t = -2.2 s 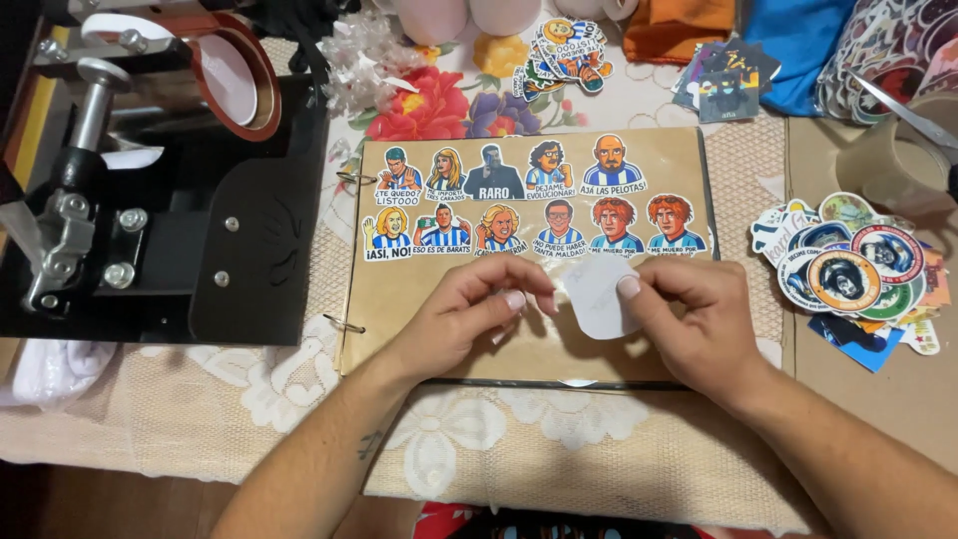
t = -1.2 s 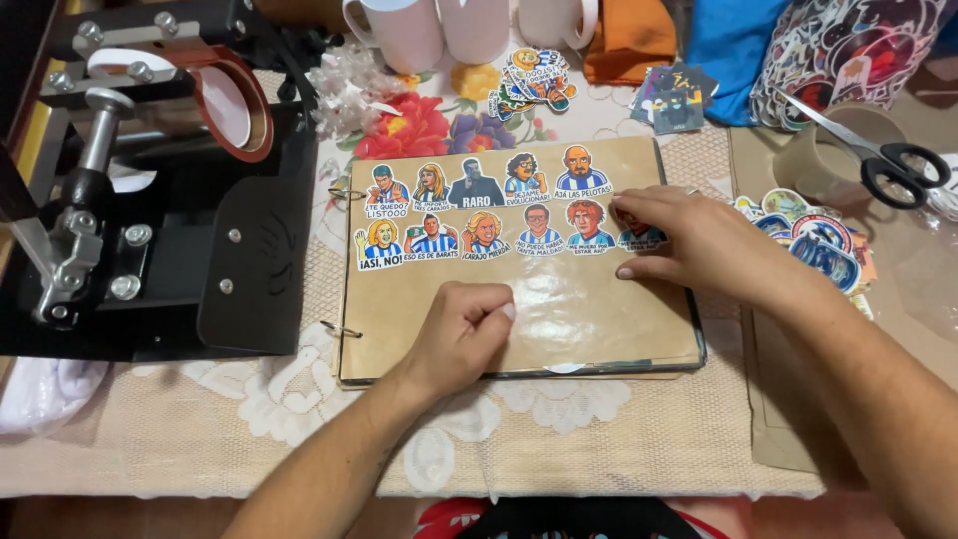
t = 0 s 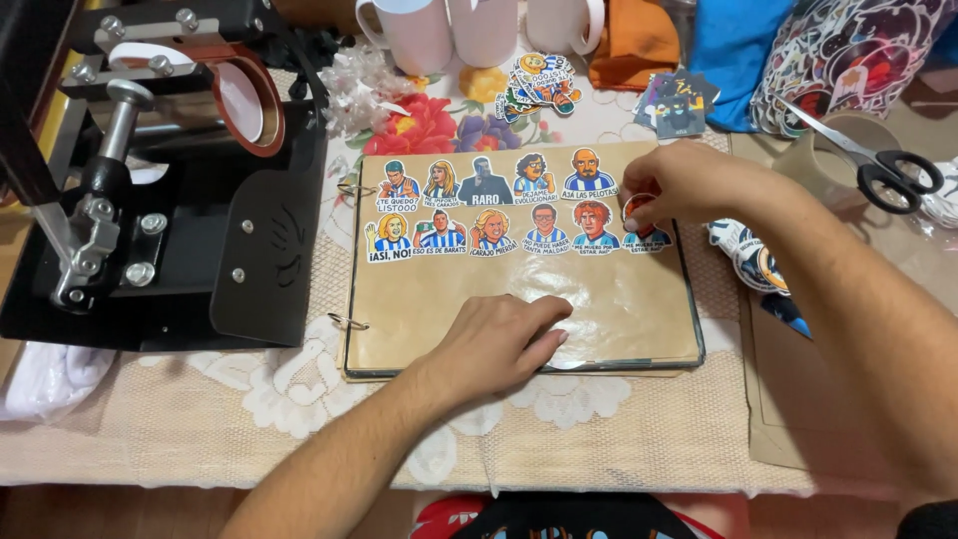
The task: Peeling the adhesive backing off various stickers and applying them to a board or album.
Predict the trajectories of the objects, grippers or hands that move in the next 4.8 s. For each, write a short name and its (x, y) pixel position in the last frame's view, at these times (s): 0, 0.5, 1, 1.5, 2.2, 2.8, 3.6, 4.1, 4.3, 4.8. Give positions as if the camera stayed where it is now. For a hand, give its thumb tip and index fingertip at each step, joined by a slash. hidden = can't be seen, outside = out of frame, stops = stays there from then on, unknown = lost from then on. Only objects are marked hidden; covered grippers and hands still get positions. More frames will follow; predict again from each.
red-haired man sticker: (644, 225) (649, 221) (659, 221) (557, 289) (556, 297) (569, 304) (570, 306) (584, 294) (617, 240) (542, 110)
left hand: (556, 332)/(565, 312) (556, 334)/(561, 314) (557, 336)/(561, 318) (534, 286)/(537, 310) (558, 309)/(544, 312) (553, 305)/(567, 314) (560, 320)/(553, 327) (548, 305)/(576, 307) (535, 299)/(569, 279) (534, 287)/(557, 296)
right hand: (633, 228)/(633, 208) (651, 206)/(657, 217) (661, 204)/(672, 212) (579, 300)/(579, 314) (567, 305)/(589, 340) (587, 306)/(604, 341) (591, 305)/(612, 340) (601, 288)/(622, 322) (633, 242)/(642, 276) (575, 115)/(556, 64)

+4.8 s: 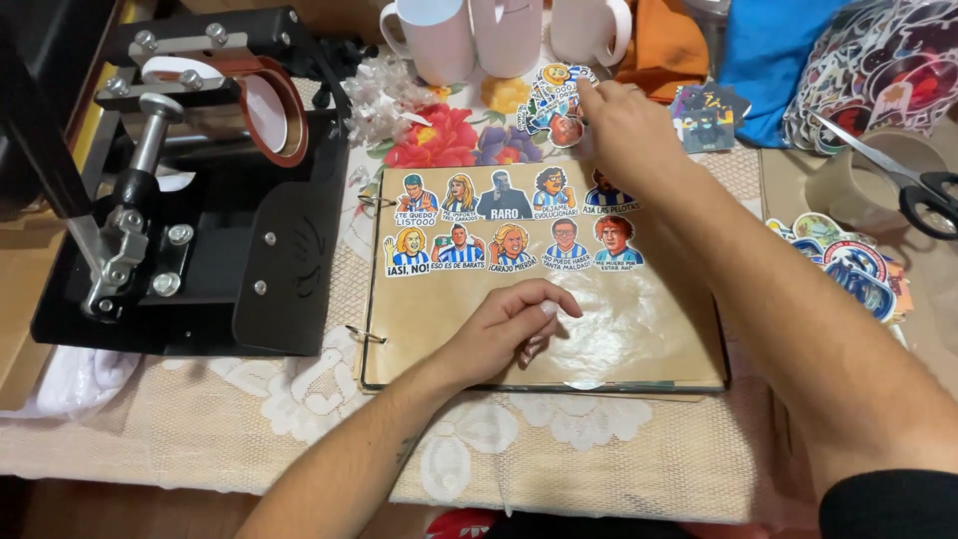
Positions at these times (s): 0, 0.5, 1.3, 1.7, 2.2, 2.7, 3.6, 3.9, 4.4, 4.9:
bald bearded man sticker: (606, 190) (606, 190) (606, 190) (606, 190) (606, 190) (606, 190) (625, 183) (608, 182) (610, 195) (618, 200)
left hand: (553, 306)/(576, 316) (598, 365)/(608, 362) (600, 367)/(611, 361) (575, 299)/(591, 288) (573, 209)/(577, 214) (585, 210)/(574, 213) (608, 202)/(592, 179) (608, 197)/(591, 194) (621, 205)/(592, 215) (594, 182)/(594, 209)
right hand: (599, 129)/(581, 77) (623, 269)/(610, 210) (604, 267)/(597, 226) (597, 278)/(616, 191) (599, 285)/(645, 180) (622, 214)/(623, 189) (647, 175)/(642, 182) (627, 185)/(619, 182) (622, 199)/(618, 218) (629, 195)/(629, 217)

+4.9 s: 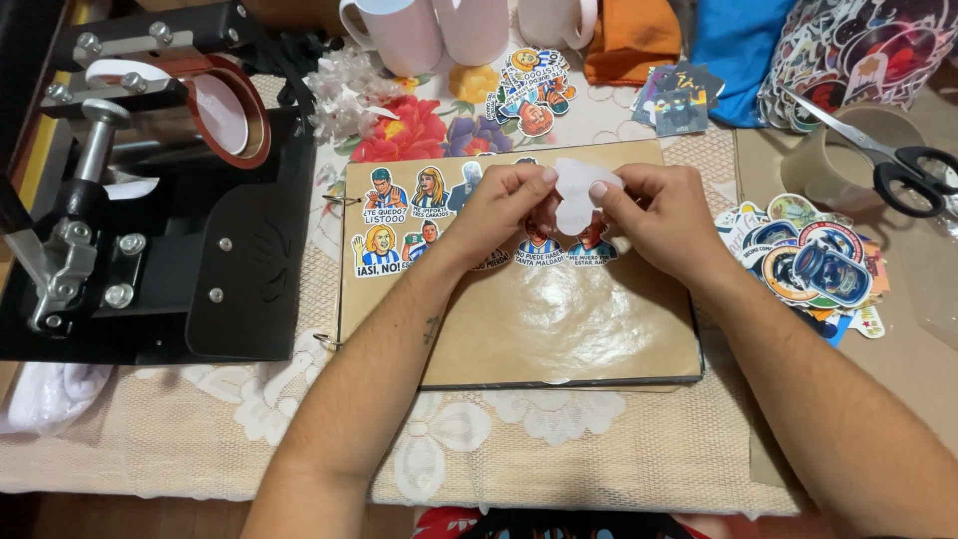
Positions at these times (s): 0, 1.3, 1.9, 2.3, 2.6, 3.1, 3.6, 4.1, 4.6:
bald bearded man sticker: (581, 193) (581, 201) (531, 92) stops
left hand: (557, 174)/(559, 202) (570, 198)/(561, 206) (544, 186)/(572, 183) (555, 177)/(573, 164) (561, 173)/(574, 163) (556, 170)/(569, 155) (564, 189)/(579, 178) (583, 302)/(586, 217) (583, 313)/(585, 212)
right hand: (594, 186)/(595, 209) (596, 187)/(599, 208) (572, 133)/(553, 50) (585, 273)/(579, 189) (576, 278)/(575, 183) (581, 243)/(583, 214) (600, 229)/(602, 226) (598, 240)/(593, 227) (599, 233)/(590, 229)

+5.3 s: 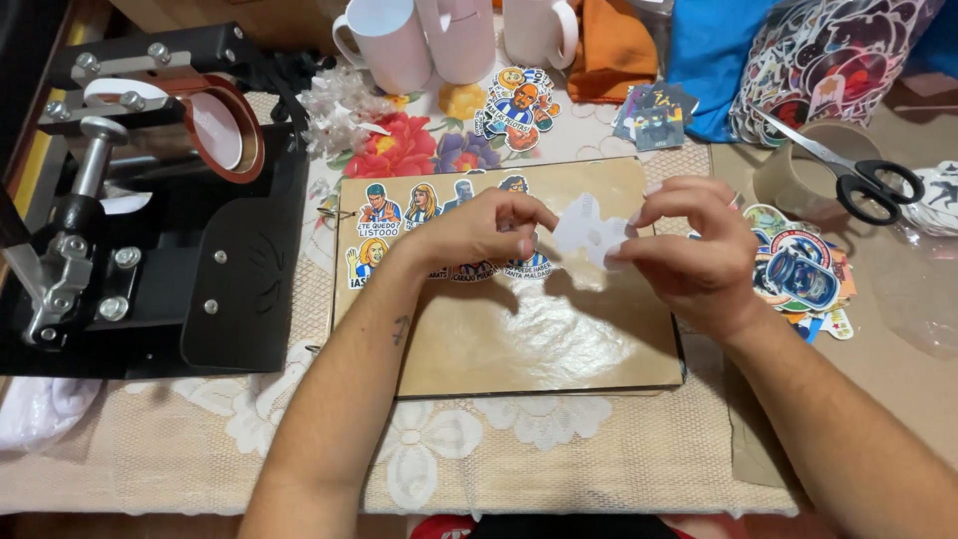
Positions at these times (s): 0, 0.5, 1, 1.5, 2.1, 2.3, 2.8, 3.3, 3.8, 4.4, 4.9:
red-haired man sticker: (590, 232) (584, 204) (594, 225) (588, 235) (589, 240) (588, 245) (564, 153) (508, 106) stops
left hand: (541, 247)/(562, 228) (582, 208)/(570, 217) (595, 245)/(576, 241) (590, 245)/(580, 241) (586, 253)/(571, 248) (581, 247)/(574, 253) (505, 161)/(516, 131) (455, 158)/(474, 145) (481, 146)/(500, 158) (468, 224)/(455, 233) (471, 225)/(467, 227)
right hand: (618, 235)/(619, 258) (579, 254)/(583, 233) (591, 239)/(597, 242) (598, 254)/(608, 267) (601, 260)/(609, 269) (608, 259)/(614, 271) (580, 172)/(592, 173) (535, 176)/(523, 139) (525, 273)/(511, 212) (509, 223)/(498, 196) (510, 227)/(500, 211)

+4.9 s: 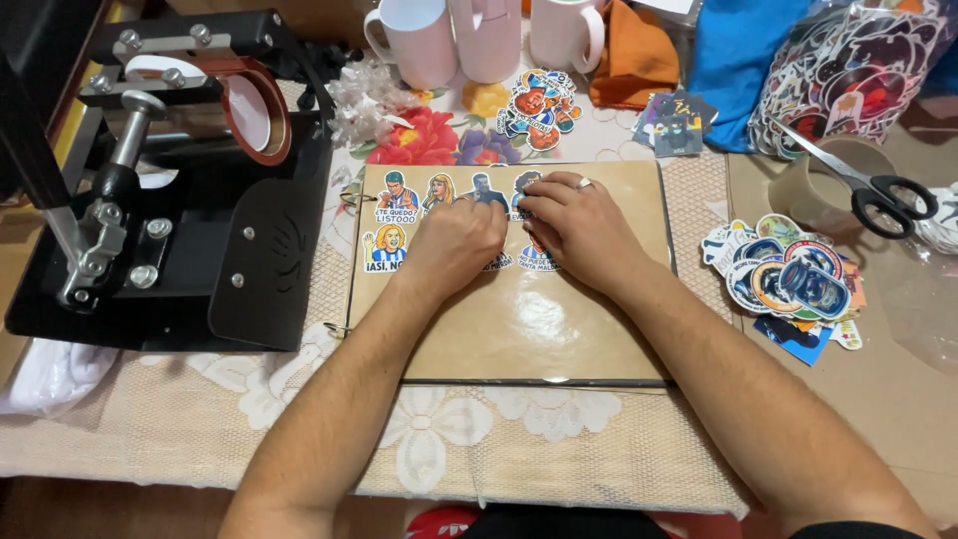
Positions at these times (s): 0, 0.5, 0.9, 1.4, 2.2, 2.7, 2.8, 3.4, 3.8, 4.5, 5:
dark RARO sticker: (486, 193) (478, 196) (505, 146) (513, 215) (516, 219) (521, 220) (526, 221) (526, 223) (534, 210) (529, 235) (530, 238)
left hand: (490, 219)/(486, 221) (517, 239)/(431, 190) (518, 246)/(429, 192) (508, 221)/(501, 214) (519, 239)/(504, 232) (518, 232)/(515, 228) (514, 228)/(521, 224) (520, 233)/(520, 238) (525, 240)/(527, 230) (508, 215)/(514, 208) (503, 223)/(503, 214)
right hand: (529, 222)/(520, 206) (503, 202)/(499, 200) (532, 156)/(532, 147) (526, 213)/(523, 190) (522, 225)/(518, 217) (533, 219)/(529, 214) (538, 217)/(533, 216) (538, 214)/(532, 214) (547, 200)/(539, 203) (530, 222)/(526, 225) (536, 219)/(530, 232)

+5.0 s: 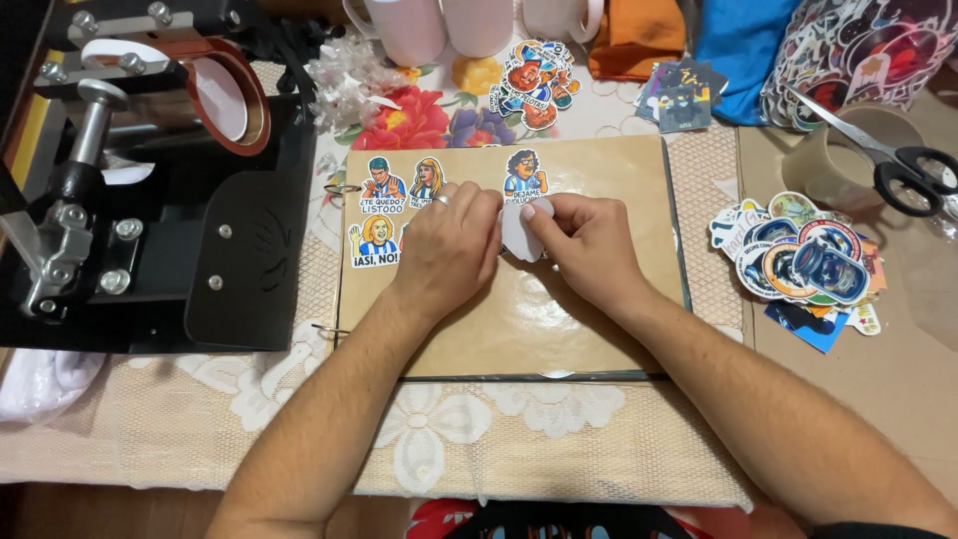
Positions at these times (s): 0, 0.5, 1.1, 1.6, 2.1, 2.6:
dark RARO sticker: (524, 229) (524, 236) (533, 234) (538, 235) (501, 219) (528, 205)
left hand: (496, 214)/(496, 204) (498, 217)/(494, 211) (514, 235)/(512, 230) (528, 253)/(523, 251) (481, 196)/(490, 203) (511, 211)/(509, 212)
right hand: (531, 207)/(526, 221) (526, 214)/(520, 229) (529, 208)/(524, 232) (539, 209)/(533, 216) (497, 258)/(490, 191) (523, 216)/(522, 200)

